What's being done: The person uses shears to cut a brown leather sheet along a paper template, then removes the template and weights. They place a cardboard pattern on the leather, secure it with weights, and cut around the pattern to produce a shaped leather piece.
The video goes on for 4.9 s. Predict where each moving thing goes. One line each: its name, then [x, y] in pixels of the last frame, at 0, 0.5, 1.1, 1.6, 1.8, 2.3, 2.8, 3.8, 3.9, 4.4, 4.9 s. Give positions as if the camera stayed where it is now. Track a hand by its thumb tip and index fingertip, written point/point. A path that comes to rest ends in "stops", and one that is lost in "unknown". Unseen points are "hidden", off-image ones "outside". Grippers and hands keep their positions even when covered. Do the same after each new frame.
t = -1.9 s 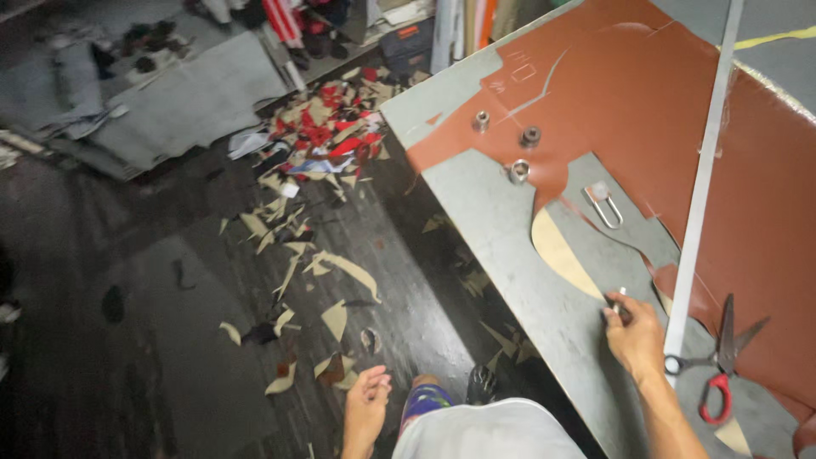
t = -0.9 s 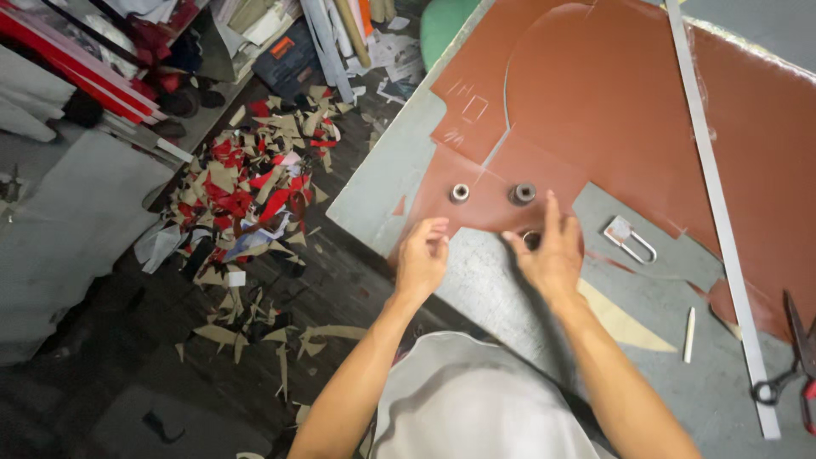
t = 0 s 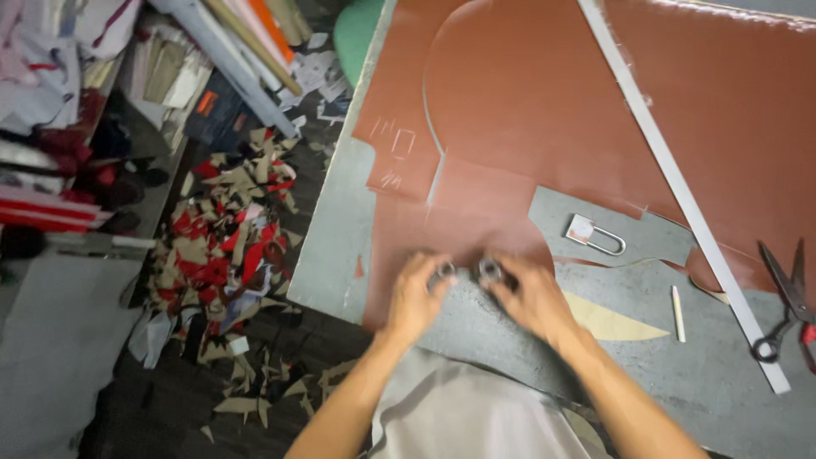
cut brown leather piece with beige backing: [402, 102] [402, 102] [413, 38] outside [446, 7] [448, 7] [466, 59] [500, 161] [501, 166] [494, 175] [486, 175]
small silver socket: [444, 272] [470, 309] stops
dark metal socket with square hole: [488, 269] [503, 301] stops
wide chrome socket: [506, 282] [518, 330] stops
left hand: [451, 281]/[445, 259] [426, 227]/[412, 206] [377, 75]/[372, 76] [426, 0]/outside [418, 58]/[390, 44] outside outside [479, 152]/[467, 113] [476, 151]/[469, 105] [476, 158]/[497, 113] [506, 106]/[499, 100]
right hand: [488, 282]/[492, 254] [491, 329]/[510, 280] [538, 265]/[550, 229] [527, 198]/[539, 161] [549, 233]/[558, 203] [596, 263]/[605, 245] [601, 230]/[609, 212] [522, 229]/[531, 213] [518, 236]/[533, 219] [510, 248]/[538, 239] [511, 250]/[539, 241]

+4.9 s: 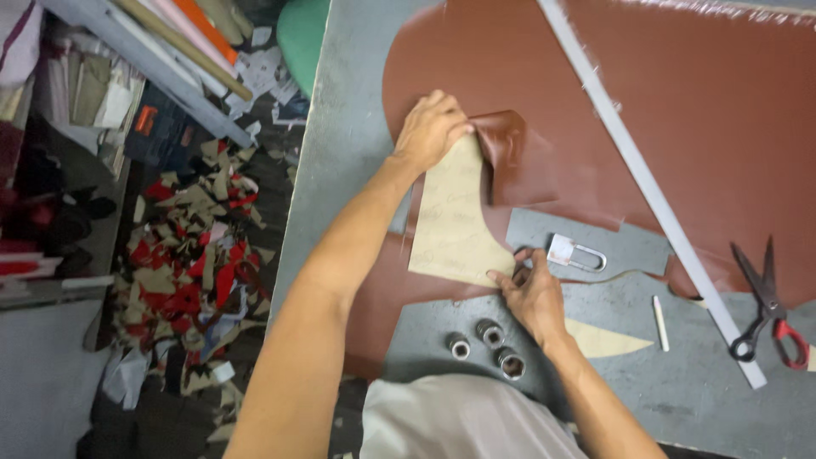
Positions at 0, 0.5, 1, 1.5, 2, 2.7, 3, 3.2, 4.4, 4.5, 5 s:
cut brown leather piece with beige backing: [459, 198] [461, 153] [460, 153] [462, 172] [459, 181] [451, 187] [450, 187] [451, 186] [447, 182] stops
left hand: [473, 124]/[465, 117] [469, 83]/[458, 51] [474, 197]/[470, 164] [444, 220]/[441, 189] [440, 288]/[443, 255] [425, 282]/[420, 248] [426, 282]/[424, 250] [428, 280]/[427, 249] [420, 274]/[421, 244] stops
right hand: [493, 275]/[520, 262] [491, 275]/[519, 262] [503, 275]/[519, 261] [534, 308]/[552, 283] [577, 331]/[579, 311] [553, 355]/[560, 323] [566, 349]/[575, 331] [532, 312]/[534, 292] [545, 377]/[559, 335] [562, 389]/[570, 346] [546, 293]/[551, 271]

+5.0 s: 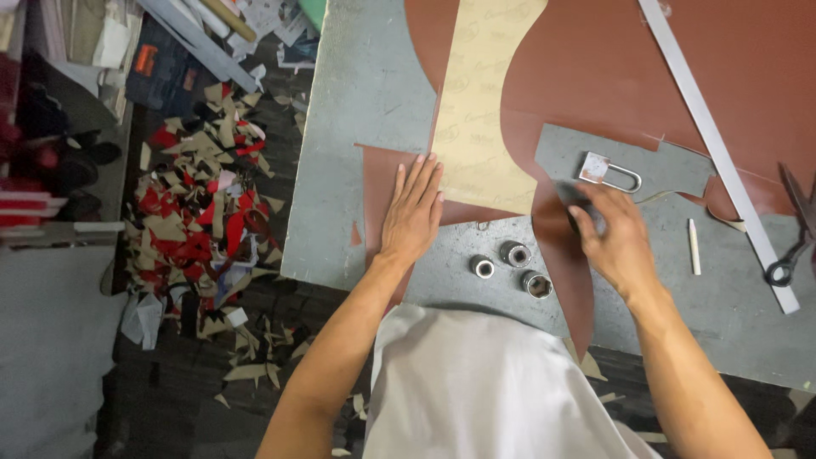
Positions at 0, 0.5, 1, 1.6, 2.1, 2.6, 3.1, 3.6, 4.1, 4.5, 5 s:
cut brown leather piece with beige backing: [472, 96] [472, 99] [467, 89] [469, 76] [469, 76] [467, 80] [469, 92] stops
dark metal socket with square hole: [515, 254] [515, 254] [515, 254] [515, 254] [515, 254] [515, 254] [515, 254] [515, 254] [515, 254] [518, 262] [630, 238]
wide chrome socket: [537, 284] [537, 284] [537, 284] [537, 284] [537, 284] [537, 284] [537, 284] [537, 284] [537, 284] [537, 279] [651, 254]
thin brown leather strip: [644, 199] [644, 199] [644, 199] [644, 199] [644, 199] [644, 199] [644, 199] [644, 199] [618, 199] [510, 240] [443, 274]
left hand: [441, 197]/[440, 165] [448, 205]/[450, 181] [445, 201]/[444, 174] [445, 203]/[443, 174] [444, 203]/[443, 174] [439, 199]/[434, 174] [443, 199]/[436, 174] [482, 229]/[477, 215] [480, 220]/[480, 204] [468, 249]/[467, 227] [405, 304]/[402, 285]
right hand: [577, 212]/[584, 187] [514, 190]/[516, 157] [487, 160]/[489, 119] [479, 98]/[477, 57] [477, 98]/[476, 57] [476, 98]/[474, 56] [533, 219]/[539, 191] [522, 280]/[539, 232] [514, 295]/[526, 246] [519, 280]/[515, 254] [622, 254]/[630, 224]

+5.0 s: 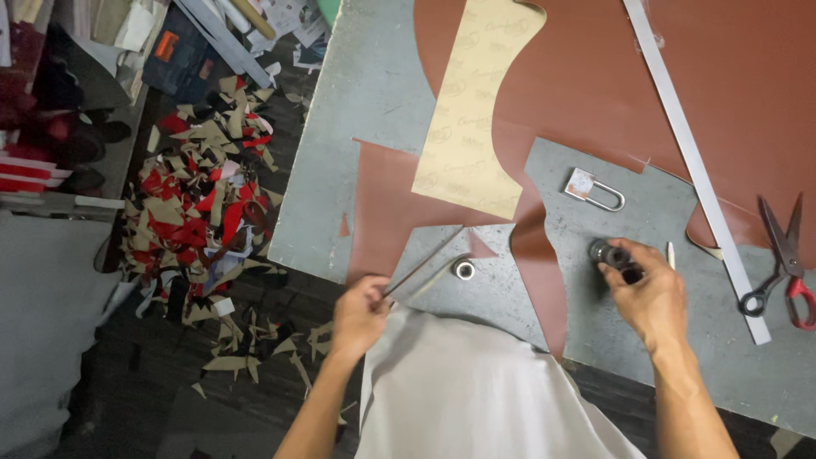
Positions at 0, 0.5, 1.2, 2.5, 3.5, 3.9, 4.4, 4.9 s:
thin brown leather strip: [427, 274] [388, 284] [426, 255] stops
left hand: [387, 300]/[386, 282] [317, 342]/[310, 325] [430, 205]/[428, 190] [484, 205]/[485, 167] [422, 137]/[425, 112] [459, 122]/[475, 86] [455, 98]/[467, 62] [454, 95]/[468, 60]
right hand: [601, 269]/[611, 241] [619, 250]/[630, 226] [526, 259]/[533, 221] [495, 238]/[506, 210] [490, 235]/[494, 215] [507, 219]/[511, 212] [501, 213]/[514, 194] [495, 217]/[509, 197]

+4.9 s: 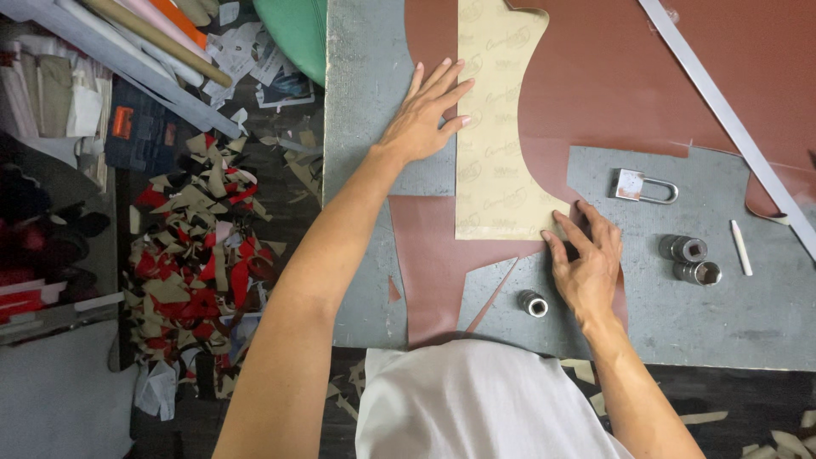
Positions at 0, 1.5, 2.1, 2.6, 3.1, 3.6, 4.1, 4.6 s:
cut brown leather piece with beige backing: [490, 112] [488, 114] [487, 115] [486, 114] [486, 112] [486, 113] [485, 110] [480, 99]
left hand: [468, 121]/[474, 81] [468, 115]/[475, 78] [472, 120]/[472, 77] [472, 127]/[472, 75] [474, 124]/[471, 71] [476, 123]/[473, 71] [475, 121]/[473, 71] [499, 194]/[507, 174]
right hand: [546, 238]/[557, 215] [560, 237]/[562, 220] [589, 245]/[592, 229] [541, 252]/[541, 224] stops

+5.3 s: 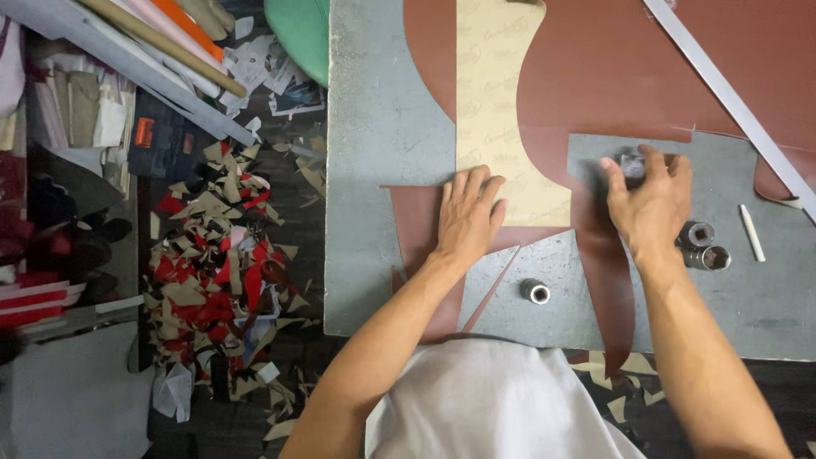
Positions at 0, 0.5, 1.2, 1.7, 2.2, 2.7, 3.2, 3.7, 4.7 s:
small silver socket: [535, 292] [535, 292] [535, 292] [535, 292] [540, 299] [495, 67] stops
dark metal socket with square hole: [695, 235] [695, 235] [690, 233] [687, 232] [610, 120] [520, 20] outside outside outside
wide chrome socket: [708, 258] [708, 258] [708, 258] [704, 252] [630, 140] [541, 26] outside outside [512, 7]
silver padlock: [634, 164] [585, 171] [516, 181] stops
left hand: [503, 205]/[502, 179] [506, 215]/[501, 176] [502, 215]/[490, 153] [504, 210]/[501, 171] [551, 312]/[560, 280] [503, 85]/[500, 52] [497, 91]/[491, 54] [496, 92]/[486, 48] [491, 264]/[486, 248]
right hand: [608, 168]/[640, 154] [578, 187]/[585, 154] [620, 228]/[629, 193] [673, 249]/[697, 217] [616, 132]/[618, 120] [518, 47]/[527, 9] outside outside [598, 255]/[595, 253]

